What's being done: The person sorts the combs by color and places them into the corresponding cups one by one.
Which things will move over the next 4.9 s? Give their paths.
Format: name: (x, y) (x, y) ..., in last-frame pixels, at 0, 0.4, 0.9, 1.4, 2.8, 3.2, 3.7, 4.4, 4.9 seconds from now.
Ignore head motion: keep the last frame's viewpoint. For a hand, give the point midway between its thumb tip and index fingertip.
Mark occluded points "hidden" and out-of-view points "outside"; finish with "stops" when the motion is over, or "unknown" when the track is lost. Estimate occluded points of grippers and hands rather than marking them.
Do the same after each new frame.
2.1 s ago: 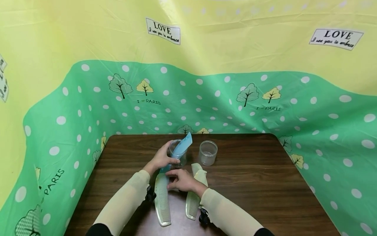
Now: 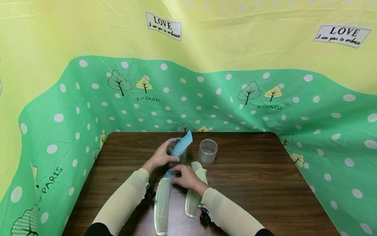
right hand: (175, 177) (177, 177) (176, 178) (178, 179) (181, 177) (182, 176) (184, 174) (184, 173) (186, 169)

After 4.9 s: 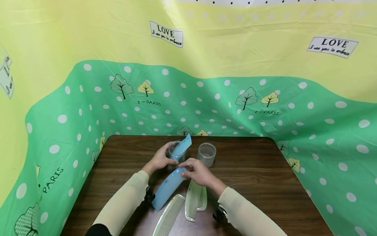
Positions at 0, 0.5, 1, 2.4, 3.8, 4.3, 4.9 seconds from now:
blue comb: (168, 187) (173, 182) (178, 174) (188, 142) (186, 140) (182, 143) (180, 146)
right hand: (185, 171) (190, 167) (195, 160) (208, 133) (203, 130) (197, 132) (192, 134)

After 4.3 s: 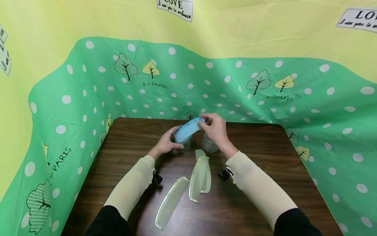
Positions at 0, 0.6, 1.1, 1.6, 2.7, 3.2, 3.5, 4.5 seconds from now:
right hand: (205, 119) (199, 121) (198, 122) (204, 128) (196, 155) (192, 167) (189, 172) (186, 185)

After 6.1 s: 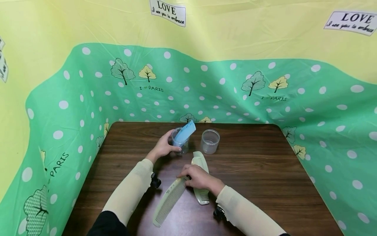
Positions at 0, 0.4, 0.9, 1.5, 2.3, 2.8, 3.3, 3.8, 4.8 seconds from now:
pale green comb: (168, 201) (168, 195) (170, 189) (172, 184) (180, 176) (188, 167) (196, 158) (204, 149) (223, 135)
right hand: (186, 181) (187, 178) (190, 174) (192, 171) (200, 163) (210, 156) (220, 148) (230, 142) (250, 131)

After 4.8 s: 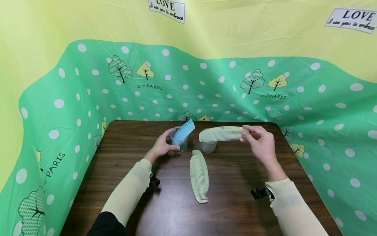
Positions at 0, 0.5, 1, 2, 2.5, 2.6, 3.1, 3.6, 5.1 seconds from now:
pale green comb: (222, 134) (228, 132) (228, 131) (221, 131) (218, 132) (218, 132) (215, 134) stops
right hand: (250, 129) (256, 128) (253, 126) (241, 122) (236, 119) (235, 118) (231, 120) (229, 121) (229, 126)

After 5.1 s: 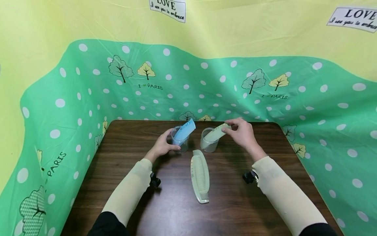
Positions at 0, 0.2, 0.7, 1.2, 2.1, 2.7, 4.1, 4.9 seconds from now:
right hand: (230, 125) (228, 128) (221, 136) (213, 146) (202, 156) (199, 159) (203, 162) (207, 163)

